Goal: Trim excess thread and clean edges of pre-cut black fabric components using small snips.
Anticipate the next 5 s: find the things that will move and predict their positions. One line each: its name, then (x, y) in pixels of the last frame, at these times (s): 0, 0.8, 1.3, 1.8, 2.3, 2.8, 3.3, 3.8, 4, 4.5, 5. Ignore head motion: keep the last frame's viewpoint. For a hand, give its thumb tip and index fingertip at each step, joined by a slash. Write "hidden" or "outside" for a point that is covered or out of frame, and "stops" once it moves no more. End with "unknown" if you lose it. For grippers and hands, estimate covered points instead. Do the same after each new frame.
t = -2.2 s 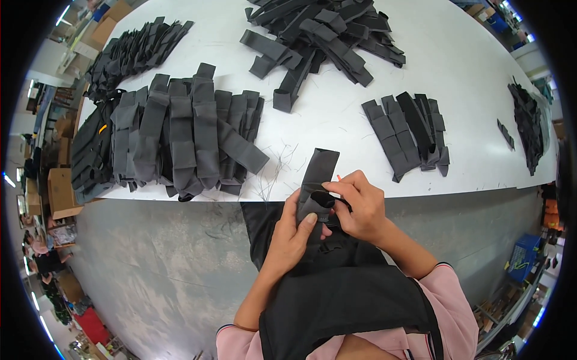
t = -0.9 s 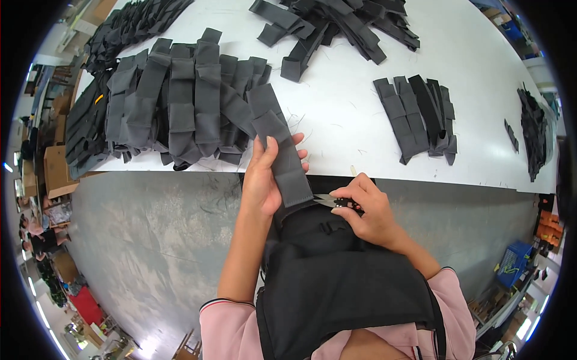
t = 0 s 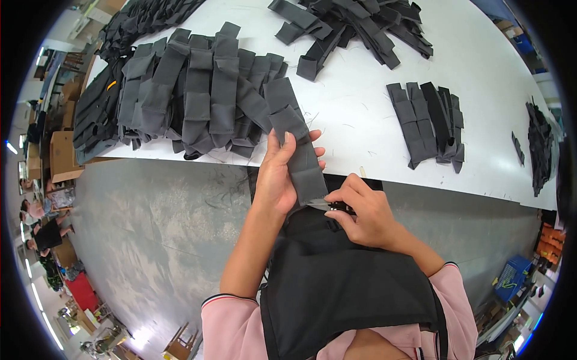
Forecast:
dark grey looped fabric strap: (296, 141) (297, 141) (296, 141) (301, 141) (304, 144) (307, 146) (305, 146) (304, 147) (316, 157) (324, 180) (326, 182)
thread snips with orange cord: (333, 206) (324, 206) (341, 198) (315, 229) (344, 185) (338, 186) (332, 192) (344, 189) (353, 191) (351, 175) (359, 167)
left hand: (288, 132)/(293, 123) (290, 132)/(294, 123) (291, 132)/(296, 121) (296, 126)/(301, 122) (306, 130)/(300, 121) (307, 134)/(303, 124) (303, 137)/(302, 125) (293, 135)/(310, 135) (313, 155)/(306, 133) (319, 183)/(312, 168) (323, 183)/(317, 167)
right hand: (331, 215)/(333, 201) (327, 213)/(327, 201) (337, 212)/(335, 190) (326, 220)/(318, 220) (348, 192)/(348, 176) (346, 195)/(345, 182) (336, 201)/(338, 187) (341, 195)/(345, 179) (343, 189)/(342, 164) (333, 176)/(339, 166) (359, 171)/(364, 159)

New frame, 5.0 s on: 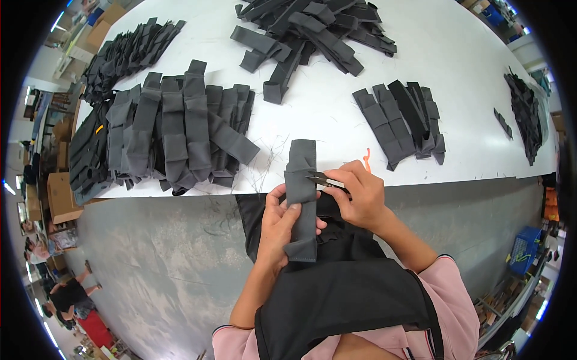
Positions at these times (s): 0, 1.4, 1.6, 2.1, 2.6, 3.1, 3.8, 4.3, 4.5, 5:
dark grey looped fabric strap: (302, 200) (291, 207) (295, 208) (299, 210) (300, 209) (294, 194) (296, 181) (297, 183) (297, 184) (308, 201)
thread snips with orange cord: (329, 182) (330, 203) (330, 196) (324, 197) (319, 195) (312, 225) (323, 170) (322, 181) (328, 185) (323, 191)
left hand: (298, 202)/(292, 187) (294, 208)/(293, 193) (299, 215)/(298, 195) (314, 234)/(301, 193) (317, 234)/(304, 193) (283, 152)/(293, 154) (300, 189)/(297, 189) (301, 188)/(297, 191) (302, 192)/(297, 193) (311, 211)/(308, 199)
right hand: (330, 185)/(332, 173) (326, 207)/(327, 191) (327, 202)/(329, 188) (323, 204)/(325, 192) (319, 200)/(323, 188) (313, 225)/(304, 211) (311, 175)/(313, 175) (325, 189)/(324, 175) (326, 191)/(325, 174) (333, 194)/(320, 181)

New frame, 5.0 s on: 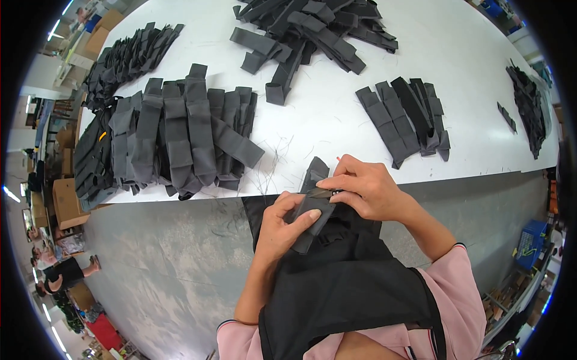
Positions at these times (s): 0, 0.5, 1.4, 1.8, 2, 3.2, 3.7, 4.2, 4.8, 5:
dark grey looped fabric strap: (313, 203) (313, 205) (308, 200) (308, 198) (303, 200) (298, 205) (299, 207) (301, 193) (297, 200) (297, 201)
thread snips with orange cord: (328, 193) (332, 193) (351, 190) (341, 195) (347, 204) (340, 195) (345, 205) (343, 212) (341, 210) (329, 215)
left hand: (316, 213)/(313, 201) (316, 215)/(314, 204) (312, 208)/(310, 199) (310, 203)/(308, 194) (306, 201)/(302, 202) (289, 189)/(294, 196) (289, 192)/(294, 204) (296, 193)/(289, 202) (279, 181)/(284, 193) (282, 181)/(286, 194)
right hand: (338, 196)/(324, 183) (339, 197)/(327, 184) (347, 197)/(343, 183) (342, 201)/(335, 189) (342, 208)/(340, 188) (331, 201)/(335, 182) (328, 218)/(338, 202) (332, 217)/(343, 215) (336, 214)/(336, 198) (330, 222)/(328, 206)

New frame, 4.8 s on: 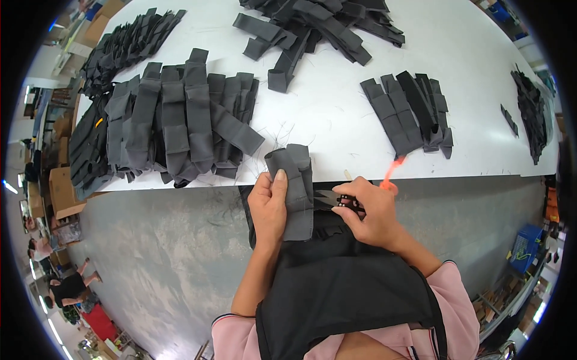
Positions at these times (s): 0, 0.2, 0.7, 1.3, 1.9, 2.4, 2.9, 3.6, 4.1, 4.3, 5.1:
dark grey looped fabric strap: (297, 190) (297, 191) (296, 194) (296, 192) (298, 193) (299, 196) (297, 192) (299, 194) (301, 192) (299, 190) (136, 107)
thread snips with orange cord: (343, 202) (330, 207) (325, 207) (330, 204) (325, 212) (318, 210) (319, 210) (313, 211) (324, 207) (316, 207) (389, 175)
left hand: (279, 170)/(284, 183) (282, 170)/(285, 184) (282, 172)/(282, 190) (287, 175)/(289, 186) (289, 170)/(291, 186) (287, 174)/(292, 184) (283, 172)/(288, 182) (284, 172)/(290, 185) (287, 171)/(290, 186) (288, 168)/(292, 184) (120, 118)/(123, 133)
right hand: (337, 206)/(338, 189) (330, 214)/(329, 197) (328, 215)/(327, 198) (334, 212)/(331, 199) (333, 214)/(327, 201) (320, 216)/(318, 204) (323, 217)/(326, 207) (315, 218)/(318, 206) (320, 216)/(327, 204) (318, 216)/(324, 205) (389, 163)/(385, 163)

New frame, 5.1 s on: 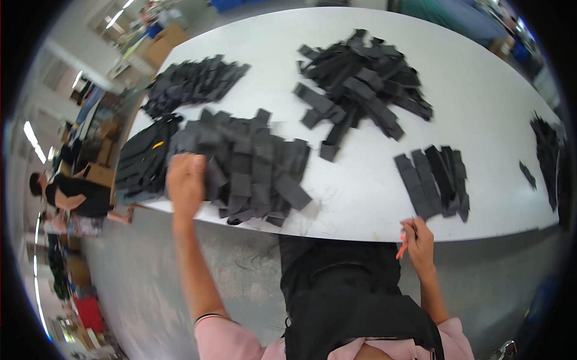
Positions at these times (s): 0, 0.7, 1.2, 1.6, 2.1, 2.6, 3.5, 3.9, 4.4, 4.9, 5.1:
dark grey looped fabric strap: (206, 148) (185, 164) stops
thread snips with orange cord: (408, 234) (403, 188) (382, 208) (376, 199) (371, 202) (373, 199) (367, 211) (368, 225) (358, 223) (349, 227) (346, 231)
dark grey looped fabric strap: (412, 184) (396, 179) (370, 191) (355, 188) (348, 200) (355, 207) (350, 230) (342, 234) (350, 243) (326, 239) (327, 243)
left hand: (199, 157)/(196, 168) (178, 160)/(180, 152) (377, 225)/(358, 183) (367, 222)/(360, 198) (333, 206)/(334, 189) (344, 207)/(343, 207) (340, 207)/(345, 220) (338, 205)/(342, 219) (343, 213)/(349, 223) (320, 206)/(330, 220) (321, 210)/(332, 224)
right hand: (408, 224)/(405, 225) (398, 196)/(411, 188) (374, 212)/(376, 208) (360, 212)/(363, 198) (369, 207)/(366, 191) (368, 215)/(361, 205) (353, 217)/(358, 218) (353, 226)/(359, 226) (349, 227)/(351, 221) (353, 233)/(346, 218) (352, 235)/(345, 223)

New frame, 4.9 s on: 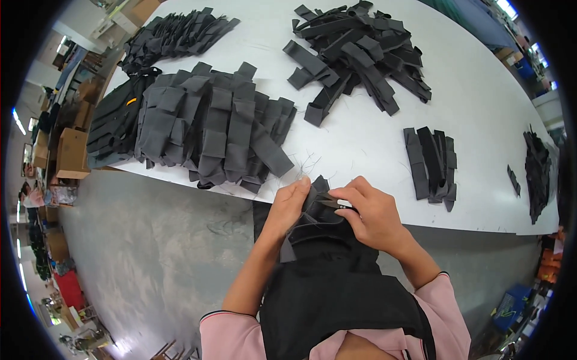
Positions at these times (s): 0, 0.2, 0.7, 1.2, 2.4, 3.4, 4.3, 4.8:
thread snips with orange cord: (338, 204) (335, 209) (337, 212) (327, 217) (326, 218) (332, 220) (347, 213) (344, 215)
dark grey looped fabric strap: (309, 214) (310, 219) (313, 224) (311, 236) (312, 241) (319, 235) (319, 189) (324, 194)
left hand: (306, 177)/(315, 193) (307, 181)/(317, 198) (312, 187)/(319, 204) (317, 196)/(322, 215) (322, 206)/(330, 220) (320, 202)/(323, 220) (322, 216)/(315, 191) (325, 221)/(321, 197)
right hand: (342, 211)/(337, 194) (341, 214)/(336, 200) (343, 217)/(336, 204) (344, 218)/(333, 218) (344, 225)/(341, 225) (349, 226)/(338, 218) (353, 224)/(351, 207) (353, 220)/(348, 210)

